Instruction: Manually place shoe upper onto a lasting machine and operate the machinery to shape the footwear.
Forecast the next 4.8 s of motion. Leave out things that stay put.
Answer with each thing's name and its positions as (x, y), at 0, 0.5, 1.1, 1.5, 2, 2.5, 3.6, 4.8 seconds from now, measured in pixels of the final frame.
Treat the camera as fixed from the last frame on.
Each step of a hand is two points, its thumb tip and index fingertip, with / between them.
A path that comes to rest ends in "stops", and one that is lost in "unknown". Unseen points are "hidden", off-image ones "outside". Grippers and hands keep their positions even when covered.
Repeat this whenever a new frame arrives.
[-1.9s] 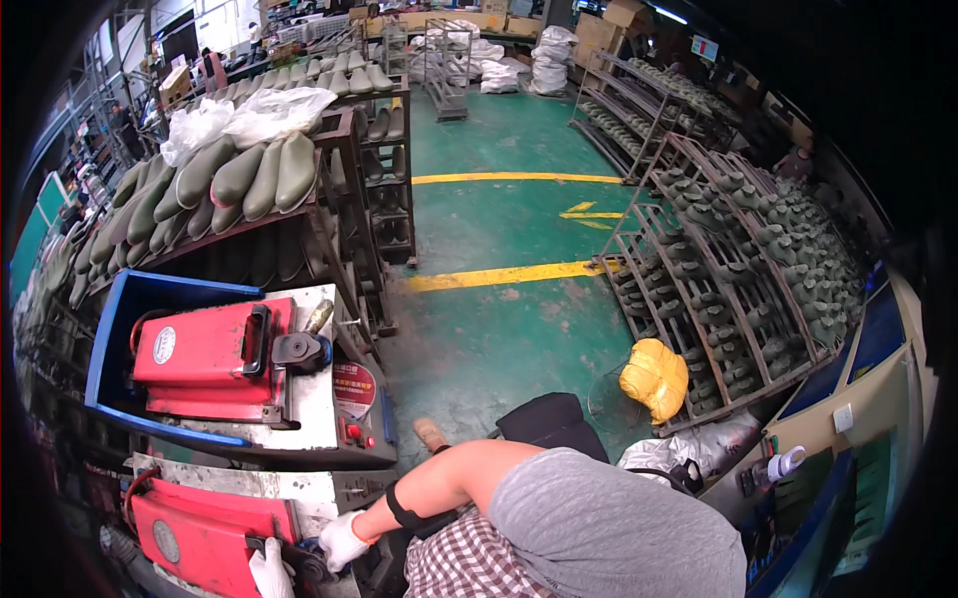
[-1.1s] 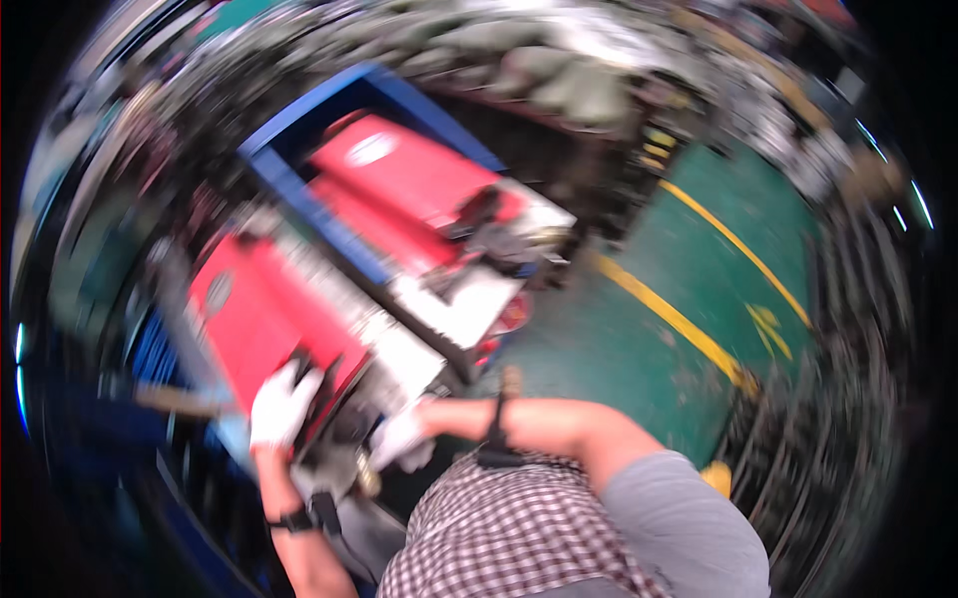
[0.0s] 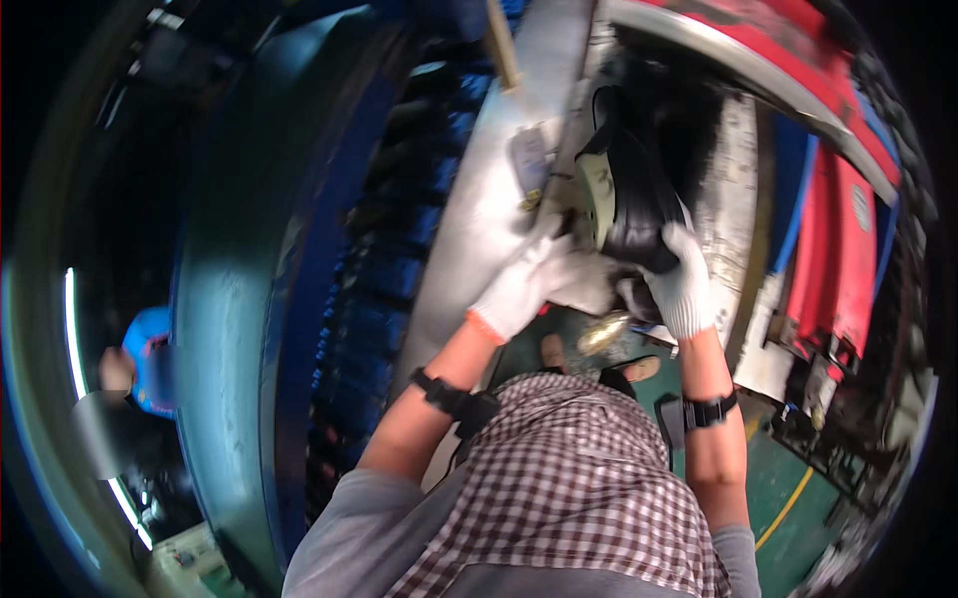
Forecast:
red press lid with dull round label: (763, 52) (763, 52) (763, 52) (763, 52) (763, 52) (763, 52) (717, 110) (682, 142)
black boot with pale sole: (629, 187) (390, 276) (368, 258) (363, 259) (363, 259) (363, 259) hidden hidden
black boot with pale sole: hidden hidden hidden (340, 341) (361, 356) (620, 201) hidden hidden
dark cam latch with brass handle: (820, 389) (820, 389) (820, 389) (820, 389) (820, 389) (820, 389) (820, 389) (790, 375)
left hand: (543, 232)/(567, 216) (388, 277)/(392, 276) (341, 271)/(355, 278) (311, 336)/(329, 330) (348, 362)/(361, 348) (571, 228)/(554, 181) (758, 207)/(735, 181) (690, 255)/(677, 242)
right hand: (664, 230)/(649, 188) (641, 276)/(648, 247) (643, 279)/(645, 259) (647, 279)/(644, 264) (629, 284)/(633, 270) (632, 241)/(661, 190) (658, 357)/(653, 349) (799, 360)/(799, 353)

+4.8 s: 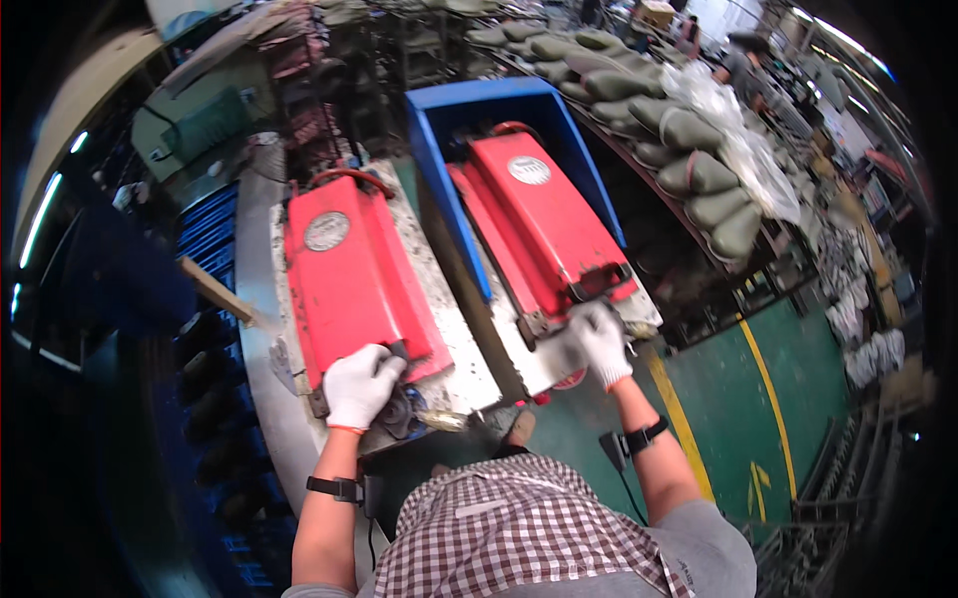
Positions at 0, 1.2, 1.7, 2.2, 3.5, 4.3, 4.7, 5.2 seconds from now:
red press lid with white round label: (539, 224) (535, 225) (552, 187) (567, 90) stops
black boot with pale sole: hidden hidden hidden (562, 231) (270, 546) (252, 538) stops
metal cam latch with brass handle: (407, 414) (407, 414) hidden hidden (400, 399) (376, 423) (376, 423) (404, 402)
dark cam latch with brass handle: (576, 341) (609, 332) stops
left hand: (397, 361)/(385, 360) (589, 307)/(604, 284) (610, 228)/(628, 190) (519, 229)/(514, 175) (256, 548)/(265, 549) (342, 499)/(327, 489) (341, 507)/(327, 498) (324, 446)/(303, 430)
right hand: (575, 323)/(574, 318) (616, 373)/(622, 371) (581, 298)/(587, 290) (584, 242)/(570, 251) (437, 409)/(412, 391) outside/(311, 583) (339, 553)/(329, 524) (427, 416)/(429, 400)

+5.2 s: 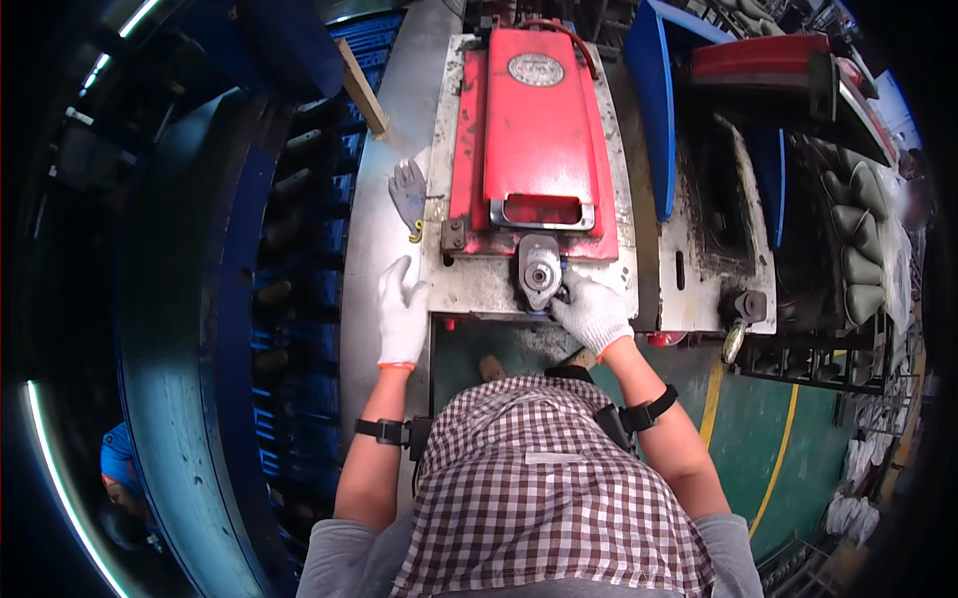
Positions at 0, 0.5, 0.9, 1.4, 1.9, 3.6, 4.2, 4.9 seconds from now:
black boot with pale sole: hidden hidden hidden hidden hidden hidden (290, 404) (462, 271)
metal cam latch with brass handle: (540, 275) (537, 274) (536, 274) (535, 273) (535, 272) (569, 271) (570, 278) (560, 278)
left hand: (422, 287)/(404, 261) (465, 232)/(459, 217) (465, 228)/(462, 217) (466, 227)/(464, 216) (466, 226)/(463, 216) (268, 410)/(296, 411) (270, 407)/(283, 398) (460, 365)/(486, 301)
right hand: (553, 301)/(561, 285) (550, 299)/(560, 286) (549, 298)/(562, 287) (550, 298)/(562, 286) (551, 299)/(563, 287) (577, 294)/(589, 282) (579, 301)/(586, 287) (563, 335)/(562, 247)

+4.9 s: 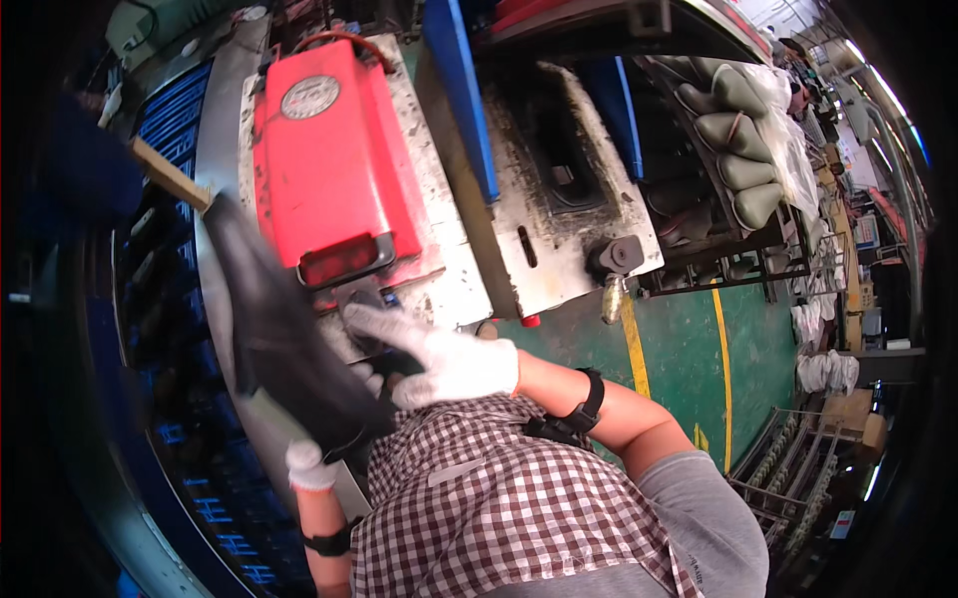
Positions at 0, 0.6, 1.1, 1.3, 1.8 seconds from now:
red press lid with white round label: (614, 22) (614, 22) outside outside (581, 114)
black boot with pale sole: (292, 351) (564, 121) (563, 116) (563, 118) hidden
left hand: (319, 446)/(331, 363) (538, 107)/(479, 39) outside outside (667, 125)/(679, 92)
right hand: (398, 384)/(367, 298) (563, 168)/(578, 134) (553, 171)/(565, 136) (551, 172)/(565, 136) (626, 261)/(625, 261)

